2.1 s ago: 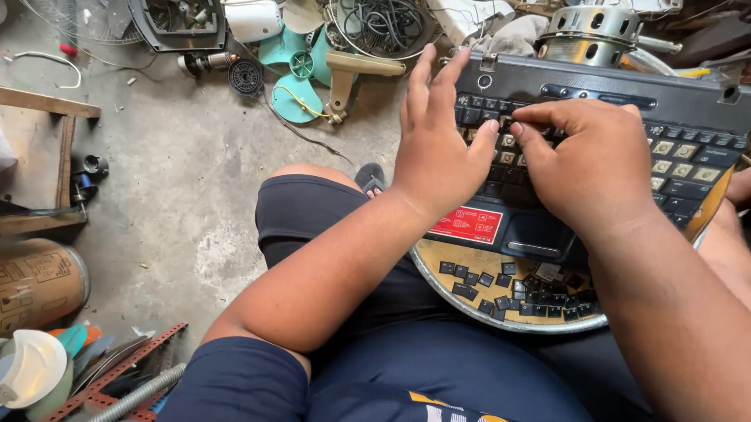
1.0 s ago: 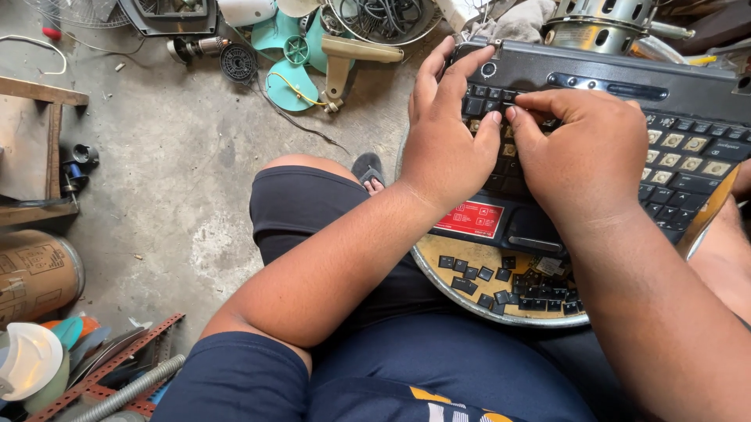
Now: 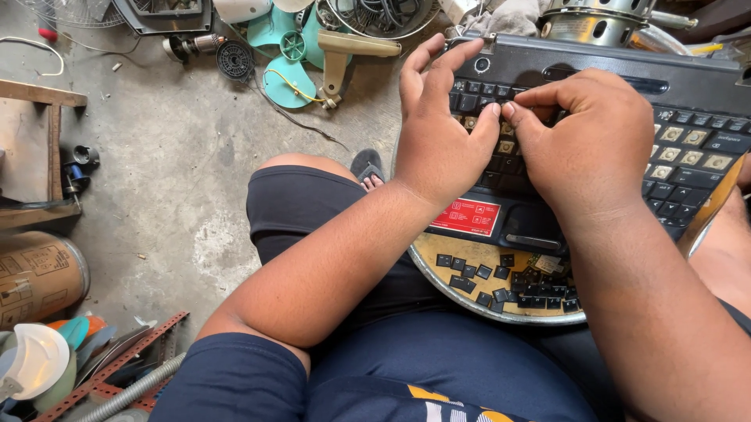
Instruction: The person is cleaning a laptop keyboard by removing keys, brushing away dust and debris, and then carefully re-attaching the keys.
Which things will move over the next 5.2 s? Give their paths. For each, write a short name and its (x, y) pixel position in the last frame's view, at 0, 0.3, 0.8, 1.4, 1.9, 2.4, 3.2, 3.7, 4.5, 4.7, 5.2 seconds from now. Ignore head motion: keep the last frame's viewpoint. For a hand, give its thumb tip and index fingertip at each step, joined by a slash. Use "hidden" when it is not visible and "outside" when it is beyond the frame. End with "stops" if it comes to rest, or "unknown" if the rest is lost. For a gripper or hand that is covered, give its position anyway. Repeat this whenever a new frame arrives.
left hand: (490, 115)/(473, 46) (491, 115)/(474, 50) (485, 116)/(485, 64) (490, 122)/(488, 84) (490, 115)/(485, 81) (482, 116)/(482, 78) (482, 113)/(480, 81) (487, 113)/(482, 81) (489, 113)/(479, 78) (489, 115)/(478, 75) (486, 111)/(456, 50)

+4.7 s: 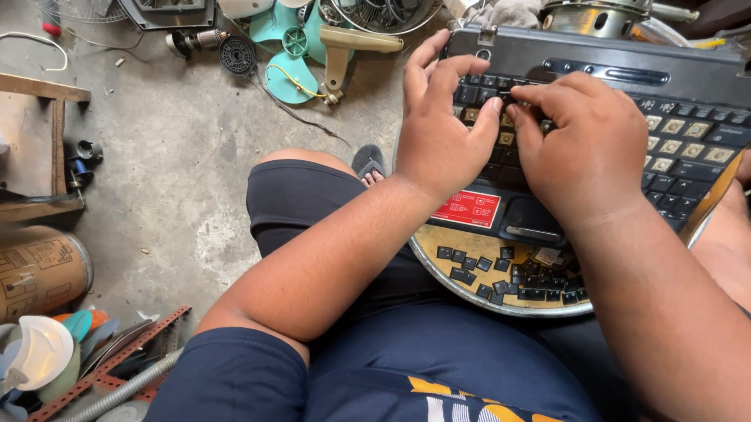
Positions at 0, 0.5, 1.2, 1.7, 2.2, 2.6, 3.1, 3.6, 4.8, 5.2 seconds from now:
left hand: (491, 110)/(480, 69) (488, 106)/(457, 44) (475, 113)/(468, 60) (528, 157)/(509, 93) (523, 145)/(495, 89) (517, 143)/(496, 89) (603, 151)/(589, 82) (574, 149)/(566, 83) (525, 165)/(527, 109) (518, 173)/(524, 114)
right hand: (521, 109)/(520, 92) (520, 110)/(516, 100) (539, 125)/(540, 102) (629, 195)/(643, 186) (634, 205)/(650, 197) (637, 206)/(652, 198) (617, 209)/(633, 191) (608, 211)/(625, 194) (728, 197)/(734, 191) (672, 193)/(716, 162)

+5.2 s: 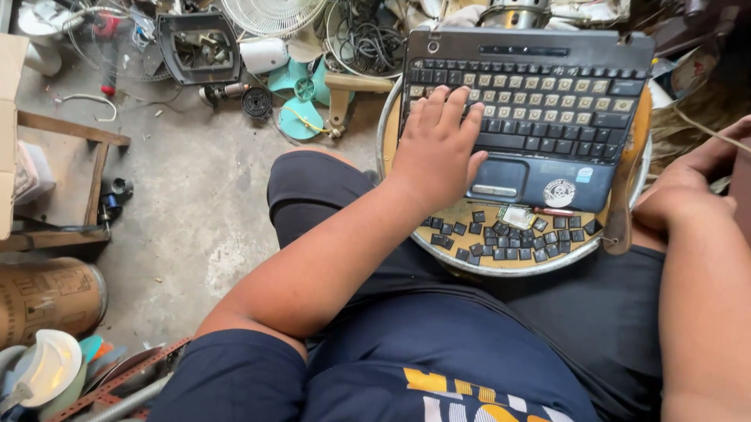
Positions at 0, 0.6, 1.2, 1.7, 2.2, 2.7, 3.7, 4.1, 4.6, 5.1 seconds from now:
left hand: (481, 154)/(476, 103) (478, 167)/(479, 119) (472, 174)/(479, 126) (453, 153)/(442, 107) (436, 166)/(442, 150) (433, 173)/(441, 151) (446, 176)/(443, 157) (450, 174)/(444, 150) (455, 177)/(447, 154) (457, 186)/(452, 162)
right hand: (651, 200)/(686, 170) (538, 171)/(547, 151) (529, 223)/(545, 191) (522, 233)/(547, 194) (500, 223)/(532, 182) (515, 226)/(528, 193) (558, 213)/(561, 204) (503, 218)/(518, 211) stops

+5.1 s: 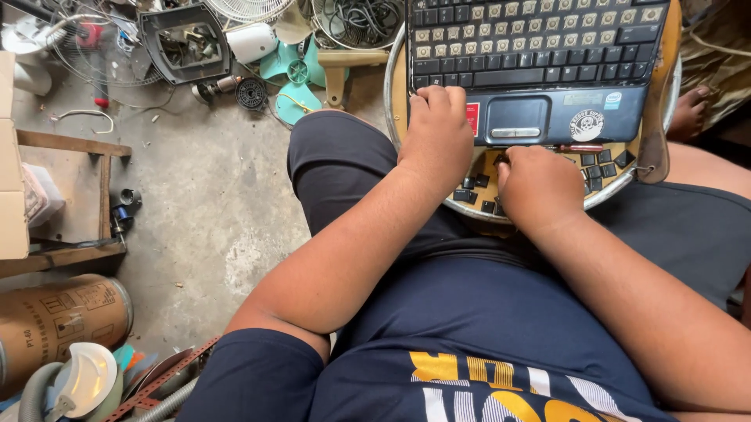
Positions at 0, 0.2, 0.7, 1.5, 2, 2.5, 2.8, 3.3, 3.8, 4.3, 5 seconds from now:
wooden brush with black bristles: (662, 82) (662, 82) (662, 82) outside (547, 140) (557, 148) (566, 154) (578, 159) (594, 150) (544, 169) (552, 156)
small black keycap: hidden hidden (524, 148) (523, 125) (481, 124) (496, 144) (505, 148) (512, 139) (513, 145) (486, 165) (489, 158)
left hand: (450, 142)/(442, 117) (451, 135)/(444, 115) (513, 154)/(515, 155) (525, 133)/(526, 139) (489, 130)/(506, 137) (490, 143)/(507, 164) (497, 146)/(507, 164) (502, 147)/(515, 154) (503, 154)/(516, 155) (475, 157)/(494, 186) (474, 156)/(492, 182)
right hand: (506, 169)/(513, 162) (503, 169)/(506, 161) (550, 137)/(550, 130) (665, 60)/(694, 46) (539, 165)/(557, 127) (558, 176)/(563, 139) (575, 178)/(569, 141) (578, 169)/(578, 145) (591, 158)/(586, 152) (544, 188)/(581, 132) (566, 179)/(573, 133)

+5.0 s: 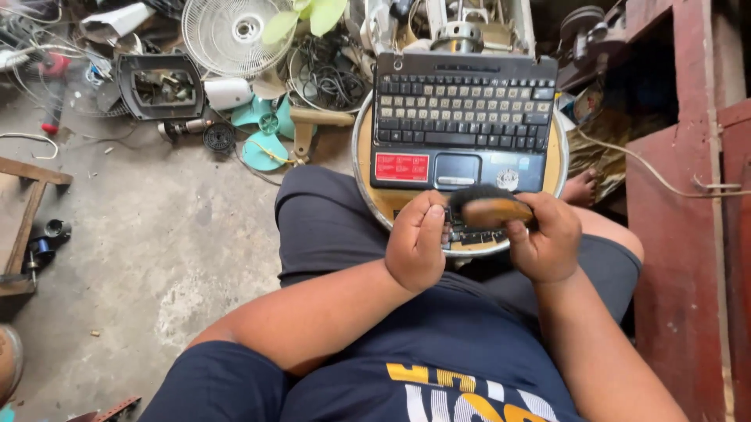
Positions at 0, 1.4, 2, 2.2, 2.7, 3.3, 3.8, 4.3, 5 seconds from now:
wooden brush with black bristles: (493, 209) (520, 237) (542, 219) (535, 213) (551, 239) (526, 238) (531, 212) (521, 239) (529, 238)
small black keycap: (447, 206) hidden hidden hidden (484, 216) (473, 216) (483, 221) (476, 230) (484, 242)
left hand: (436, 204)/(449, 226) (461, 215)/(462, 227) (473, 216)/(478, 231) (475, 214)/(481, 224) (474, 226)/(479, 219) (468, 225)/(474, 210) (476, 233)/(475, 222) (473, 238)/(477, 227) (477, 250)/(476, 245)
right hand: (504, 229)/(508, 196) (514, 253)/(546, 214) (535, 238)/(556, 211) (528, 242)/(557, 207) (538, 250)/(548, 221) (518, 245)/(536, 216) (528, 229)/(546, 212) (517, 254)/(539, 220) (523, 258)/(551, 222)

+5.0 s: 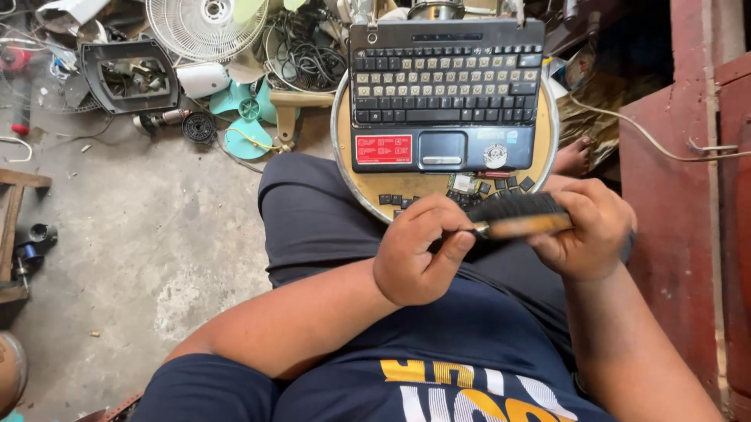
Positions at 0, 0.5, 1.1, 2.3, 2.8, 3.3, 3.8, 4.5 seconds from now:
wooden brush with black bristles: (524, 218) (546, 248) (558, 247) (523, 222) (542, 236) (532, 208) (519, 225) (514, 208)
small black keycap: (476, 230) (470, 232) (475, 242) (472, 235) (465, 222) (460, 215) (464, 230) (462, 214)
left hand: (469, 238)/(468, 233) (465, 239)/(465, 237) (470, 246)/(471, 243) (461, 240)/(464, 240) (456, 230)/(460, 229) (449, 221)/(452, 221) (454, 233)/(455, 244) (453, 215)/(445, 227)
right hand: (519, 240)/(548, 199) (513, 261)/(560, 210) (519, 261)/(577, 206) (525, 250)/(552, 200) (538, 251)/(567, 206) (524, 228)/(559, 192) (513, 237)/(553, 197) (509, 218)/(544, 181)

